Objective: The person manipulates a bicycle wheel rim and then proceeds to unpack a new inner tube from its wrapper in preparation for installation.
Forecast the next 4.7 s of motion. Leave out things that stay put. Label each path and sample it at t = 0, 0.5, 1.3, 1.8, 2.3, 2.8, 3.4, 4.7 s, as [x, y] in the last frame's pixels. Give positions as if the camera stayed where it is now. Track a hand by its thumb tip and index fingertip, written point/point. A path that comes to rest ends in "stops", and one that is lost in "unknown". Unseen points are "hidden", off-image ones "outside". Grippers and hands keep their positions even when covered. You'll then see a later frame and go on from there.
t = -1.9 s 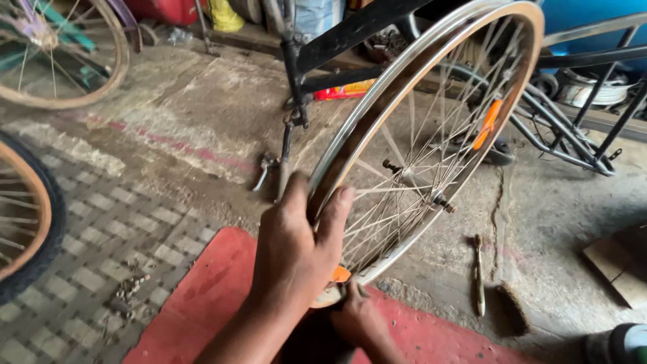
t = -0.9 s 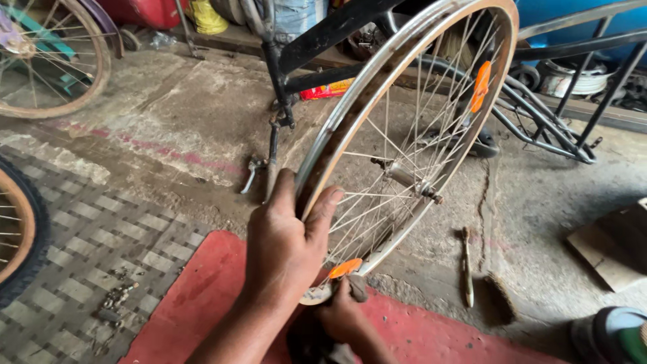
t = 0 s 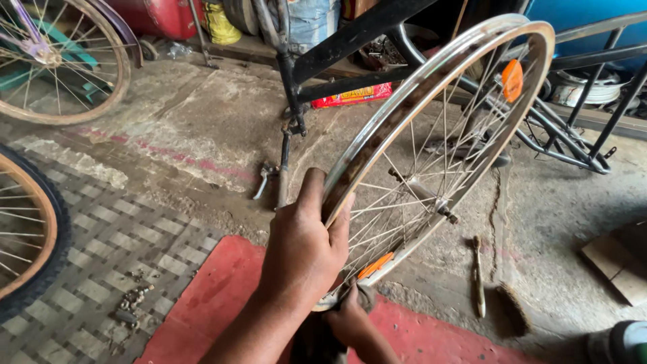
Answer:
silver spoked bicycle wheel rim with orange reflectors: [425, 177] [430, 176] [417, 179] [416, 183] [428, 190] [443, 202] [426, 209] [387, 249]
dark cleaning rag: [326, 334] [327, 335] [318, 337] [289, 341] [318, 332] [325, 302] [416, 255] [521, 308]
left hand: [348, 195]/[329, 186] [360, 194]/[339, 168] [339, 194]/[322, 167] [326, 200]/[318, 185] [342, 199]/[328, 166] [345, 203]/[326, 172] [459, 126]/[410, 119] [342, 221]/[307, 190]
right hand: [326, 312]/[356, 273] [326, 309]/[363, 274] [329, 304]/[359, 271] [287, 316]/[313, 292] [311, 304]/[338, 280] [352, 308]/[333, 282] [413, 263]/[414, 208] [574, 232]/[592, 168]

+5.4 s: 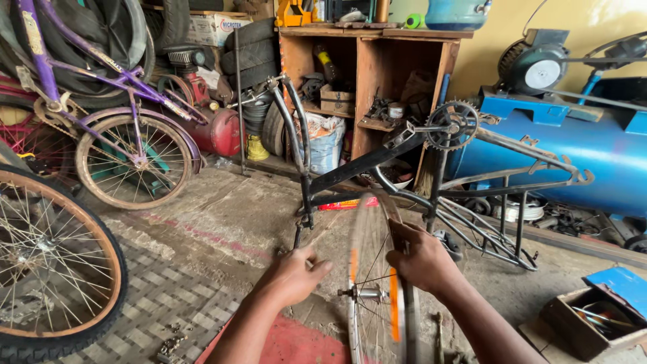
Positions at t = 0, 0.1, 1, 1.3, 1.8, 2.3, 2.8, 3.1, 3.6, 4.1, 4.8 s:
silver spoked bicycle wheel rim with orange reflectors: [376, 293] [378, 292] [406, 297] [417, 277] [397, 278] [347, 294] [345, 280] [352, 262] [356, 261] [369, 261] [376, 260]
black knobby bicycle tire: hidden hidden outside outside outside [532, 255] [407, 271] [409, 268] [411, 268] [409, 266] [418, 255]
left hand: [331, 264]/[315, 266] [326, 267]/[311, 270] [421, 250]/[414, 220] [420, 240]/[418, 213] [399, 240]/[391, 211] [353, 259]/[328, 235] [355, 236]/[332, 232] [366, 225]/[343, 221] [373, 223]/[351, 225] [369, 217]/[377, 225] [420, 227]/[386, 233]
right hand: [395, 254]/[395, 222] [402, 250]/[398, 220] outside outside outside [577, 192]/[566, 195] [435, 235]/[438, 216] [433, 233]/[435, 211] [428, 239]/[429, 218] [419, 238]/[423, 214] [425, 271]/[415, 235]

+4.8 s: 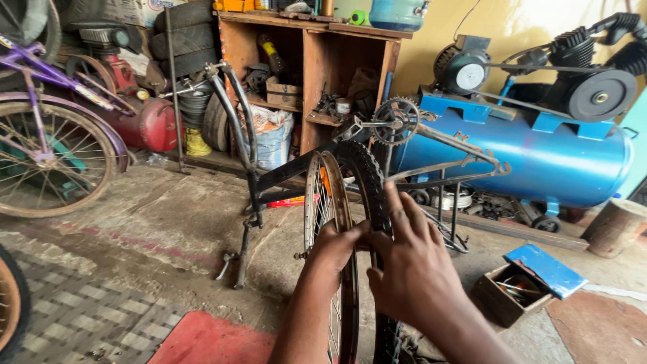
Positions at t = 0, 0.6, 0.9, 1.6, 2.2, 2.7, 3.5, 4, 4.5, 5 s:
silver spoked bicycle wheel rim with orange reflectors: [329, 258] [335, 254] [335, 258] [336, 255] [334, 251] [336, 275] [318, 270] [321, 280] [310, 276] [308, 280]
black knobby bicycle tire: [372, 253] [375, 249] [371, 261] [373, 257] [375, 242] [355, 250] [317, 256] [312, 271] [302, 266] [302, 269]
left hand: [371, 222]/[338, 229] [368, 217]/[364, 227] [353, 207]/[358, 214] [351, 221]/[371, 223] [405, 233]/[359, 214] [332, 248]/[322, 231] [281, 264]/[267, 234] [283, 278]/[261, 230] [246, 270]/[228, 236] [270, 254]/[261, 209]
right hand: [377, 267]/[366, 230] [381, 295]/[379, 291] [461, 211]/[487, 192] [380, 252]/[376, 251] [365, 281]/[380, 255] [347, 259]/[354, 229] [308, 228]/[301, 201] [323, 248]/[309, 229] [329, 228]/[307, 178] [314, 231]/[287, 199]

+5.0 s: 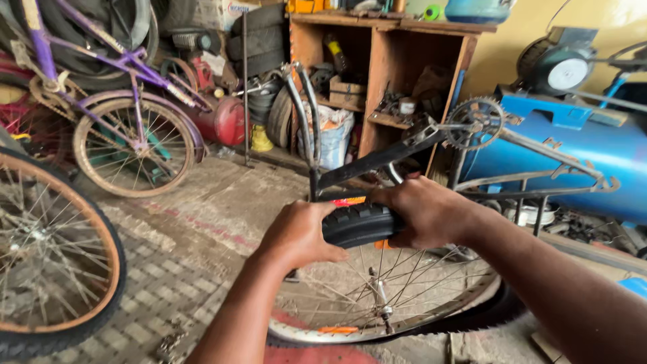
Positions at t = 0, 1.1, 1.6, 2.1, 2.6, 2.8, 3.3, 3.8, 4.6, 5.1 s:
silver spoked bicycle wheel rim with orange reflectors: [382, 288] [377, 291] [374, 301] [350, 273] [349, 263] [355, 267] [367, 290] [375, 303] [363, 299] [357, 310]
black knobby bicycle tire: [389, 278] [378, 278] [383, 288] [349, 259] [348, 249] [355, 252] [369, 274] [378, 286] [376, 287] [367, 298]
metal tire lever: hidden hidden hidden hidden hidden hidden [412, 273] [425, 163] [400, 200] [391, 211]
left hand: [343, 256]/[335, 210] [357, 242]/[342, 192] [334, 265]/[324, 205] [333, 209]/[323, 175] [326, 199]/[317, 168] [335, 201]/[327, 169] [350, 220]/[346, 185] [356, 231]/[359, 191] [271, 261]/[261, 226] [262, 278]/[261, 232]
right hand: [392, 238]/[365, 202] [391, 229]/[363, 186] [399, 248]/[388, 210] [343, 267]/[346, 241] [332, 361]/[330, 351] [338, 363]/[334, 353] [389, 267]/[384, 258] [427, 207]/[420, 187] [389, 226]/[391, 180] [381, 247]/[374, 197]

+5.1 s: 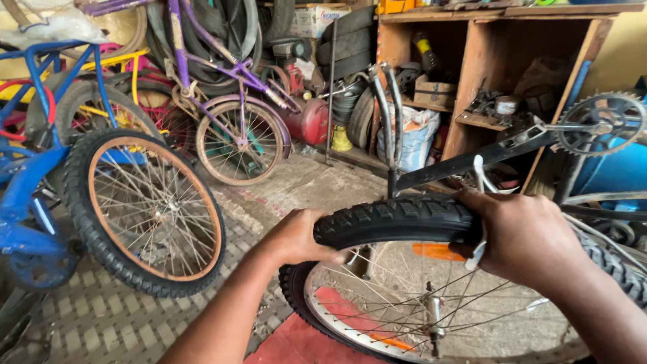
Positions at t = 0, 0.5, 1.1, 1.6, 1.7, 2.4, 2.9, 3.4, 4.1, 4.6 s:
silver spoked bicycle wheel rim with orange reflectors: [433, 308] [433, 317] [417, 296] [423, 296] [428, 298] [420, 309] [404, 290] [411, 293] [412, 301] [407, 307]
black knobby bicycle tire: [445, 298] [450, 306] [418, 280] [420, 280] [424, 280] [405, 294] [386, 274] [391, 274] [398, 284] [395, 287]
metal tire lever: [479, 212] [478, 208] [427, 249] [435, 235] [442, 231] [443, 239] [443, 244] [438, 244] [440, 248] hidden
left hand: [341, 262]/[342, 221] [379, 266]/[384, 209] [367, 243]/[353, 191] [390, 243]/[376, 186] [395, 247]/[382, 189] [424, 248]/[413, 199] [403, 233]/[386, 188] [421, 232]/[404, 201] [430, 242]/[406, 217] [434, 236]/[421, 206]
right hand: [465, 249]/[461, 196] [463, 264]/[463, 195] [439, 260]/[423, 240] [434, 236]/[422, 240] [441, 231]/[431, 236] [461, 232]/[468, 232] [447, 257]/[443, 264] [439, 255]/[430, 256] [435, 255]/[429, 256] [490, 228]/[490, 239]

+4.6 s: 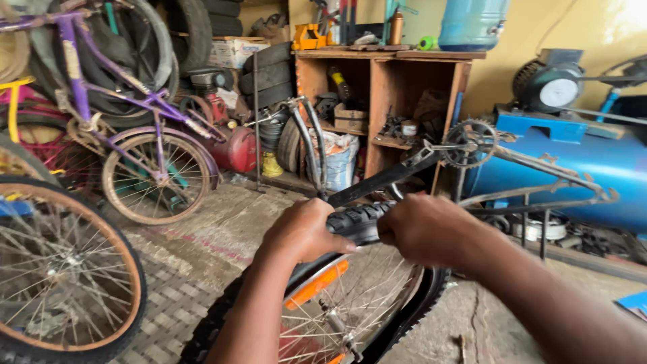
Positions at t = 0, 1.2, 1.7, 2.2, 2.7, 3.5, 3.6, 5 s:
silver spoked bicycle wheel rim with orange reflectors: [336, 322] [373, 312] [382, 319] [387, 322] [393, 329] [362, 312] [360, 312] [379, 340]
black knobby bicycle tire: [323, 305] [373, 295] [378, 302] [382, 305] [396, 311] [350, 297] [349, 295] [371, 318]
metal tire lever: hidden [391, 232] [365, 261] [375, 254] [395, 262] [428, 274] [430, 275] hidden
left hand: [352, 252]/[339, 226] [322, 260]/[308, 219] [333, 253]/[333, 223] [347, 253]/[346, 226] [371, 274]/[361, 228] [310, 261]/[302, 222] [314, 256]/[303, 212] [381, 279]/[379, 233]
right hand: [394, 239]/[396, 248] [400, 225]/[379, 217] [369, 270]/[366, 276] [374, 259]/[369, 266] [411, 247]/[412, 250] [462, 276]/[455, 281] [438, 292]/[432, 290] [425, 257]/[420, 265]

